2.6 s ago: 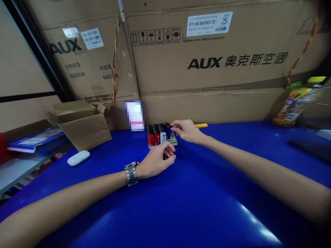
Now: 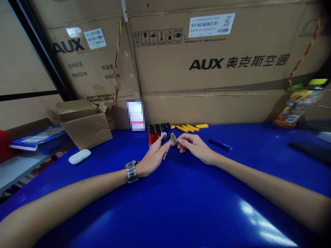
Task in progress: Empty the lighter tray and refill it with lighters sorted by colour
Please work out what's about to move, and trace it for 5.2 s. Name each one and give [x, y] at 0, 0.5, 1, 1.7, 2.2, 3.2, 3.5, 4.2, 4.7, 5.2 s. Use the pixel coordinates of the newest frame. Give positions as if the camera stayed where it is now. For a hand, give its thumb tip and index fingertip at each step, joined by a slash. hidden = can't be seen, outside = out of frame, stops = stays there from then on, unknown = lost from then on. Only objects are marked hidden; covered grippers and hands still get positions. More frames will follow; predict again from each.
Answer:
blue lighter: hidden [164, 149] [163, 148] [168, 148] [178, 131] [169, 134] [169, 134] hidden hidden hidden
blue lighter: [220, 145] [220, 145] [220, 145] [220, 145] [220, 145] [219, 143] [219, 143] [172, 143] [168, 145] [164, 147]
left hand: [171, 141]/[171, 145] [174, 150]/[165, 156] [174, 147]/[171, 153] [174, 154]/[172, 146] [176, 152]/[168, 145] [177, 154]/[170, 157] [177, 155]/[172, 156] [178, 150]/[176, 146] [172, 142]/[163, 158] [174, 149]/[162, 158]
right hand: [177, 138]/[178, 144] [176, 146]/[175, 148] [177, 147]/[175, 149] [176, 146]/[174, 147] [186, 125]/[185, 127] [182, 129]/[177, 120] [215, 144]/[218, 142] [172, 146]/[174, 140] [176, 145]/[176, 148] [177, 148]/[176, 150]

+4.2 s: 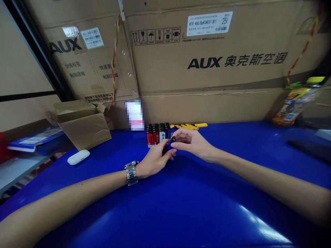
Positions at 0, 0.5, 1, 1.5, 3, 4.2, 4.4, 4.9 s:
blue lighter: [171, 143] [167, 145] [163, 147] [161, 148] [176, 132] [166, 136] [166, 136] hidden
left hand: [177, 150]/[175, 146] [171, 141]/[162, 158] [173, 148]/[161, 158] [174, 146]/[162, 159] [174, 150]/[166, 146] [174, 150]/[166, 156] stops
right hand: [171, 146]/[173, 140] [175, 145]/[175, 148] [177, 147]/[175, 149] [176, 147]/[175, 149] [183, 127]/[183, 128] [180, 125]/[182, 127] [182, 127]/[185, 126] [182, 132]/[184, 130]

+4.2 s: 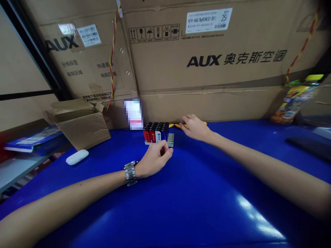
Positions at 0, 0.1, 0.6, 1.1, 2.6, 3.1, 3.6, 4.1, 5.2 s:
white lighter tray: [159, 139] [159, 139] [159, 139] [160, 139] hidden [167, 144] stops
yellow lighter: [179, 126] [179, 126] [181, 130] [182, 127] [187, 131] [179, 132] stops
yellow lighter: hidden hidden hidden hidden hidden hidden hidden [185, 125] [189, 134]
left hand: [173, 149]/[165, 155] [173, 150]/[166, 155] [172, 149]/[165, 155] [152, 131]/[150, 138] unknown
right hand: [179, 124]/[181, 126] [181, 126]/[184, 125] [181, 131]/[183, 129] [180, 128]/[182, 132] [186, 121]/[182, 127] [179, 127]/[183, 133] [184, 123]/[183, 132] [185, 127]/[185, 125] [190, 137]/[188, 133]

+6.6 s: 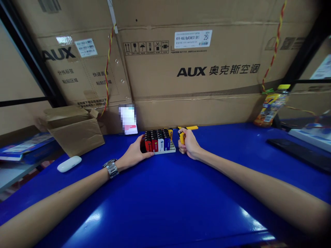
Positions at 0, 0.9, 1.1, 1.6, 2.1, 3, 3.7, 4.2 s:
yellow lighter: [182, 138] [172, 137] [172, 139] [170, 136] [170, 136] [170, 136] [170, 136] hidden
yellow lighter: [181, 128] [181, 128] [181, 128] [181, 128] [184, 134] [180, 137] [182, 138] [172, 137]
right hand: [181, 131]/[178, 133] [174, 132]/[173, 135] [172, 135]/[174, 140] [182, 133]/[184, 129] [186, 134]/[186, 134] [180, 126]/[182, 140] [182, 127]/[181, 138] [174, 132]/[172, 136]

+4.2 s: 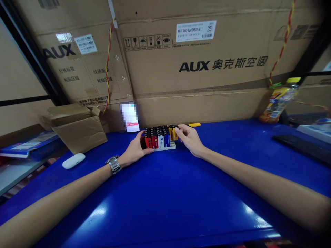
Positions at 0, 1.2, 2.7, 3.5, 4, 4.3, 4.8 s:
white lighter tray: [160, 144] [154, 141] [158, 143] stops
yellow lighter: [174, 134] [167, 134] [167, 134] [167, 134] hidden hidden hidden
yellow lighter: hidden [171, 127] [186, 131] [176, 134] [172, 137] stops
yellow lighter: [194, 125] [194, 125] [194, 125] [194, 125] [194, 125] [192, 127] [188, 131]
right hand: [176, 129]/[174, 132] [169, 131]/[169, 131] [176, 129]/[183, 136] [176, 130]/[176, 134] [173, 133]/[178, 141] [188, 126]/[186, 125] [185, 133]/[184, 130]

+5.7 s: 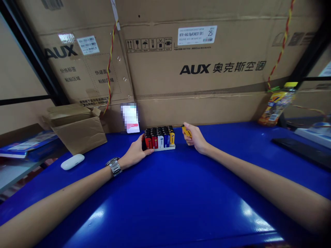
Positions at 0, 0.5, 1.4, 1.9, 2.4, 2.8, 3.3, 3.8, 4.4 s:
white lighter tray: [160, 144] [160, 144] [160, 145] [161, 145] [160, 144] [163, 145] [165, 146] [167, 144] [176, 133]
yellow lighter: [186, 132] [188, 134] [174, 136] [173, 141] [173, 140] [173, 140] hidden hidden hidden
right hand: [183, 125]/[186, 131] [187, 125]/[188, 135] [177, 132]/[178, 135] [173, 140]/[180, 145] [173, 119]/[165, 121] [183, 121]/[177, 123] [183, 126]/[180, 127] [185, 125]/[183, 127] [175, 144]/[177, 117]

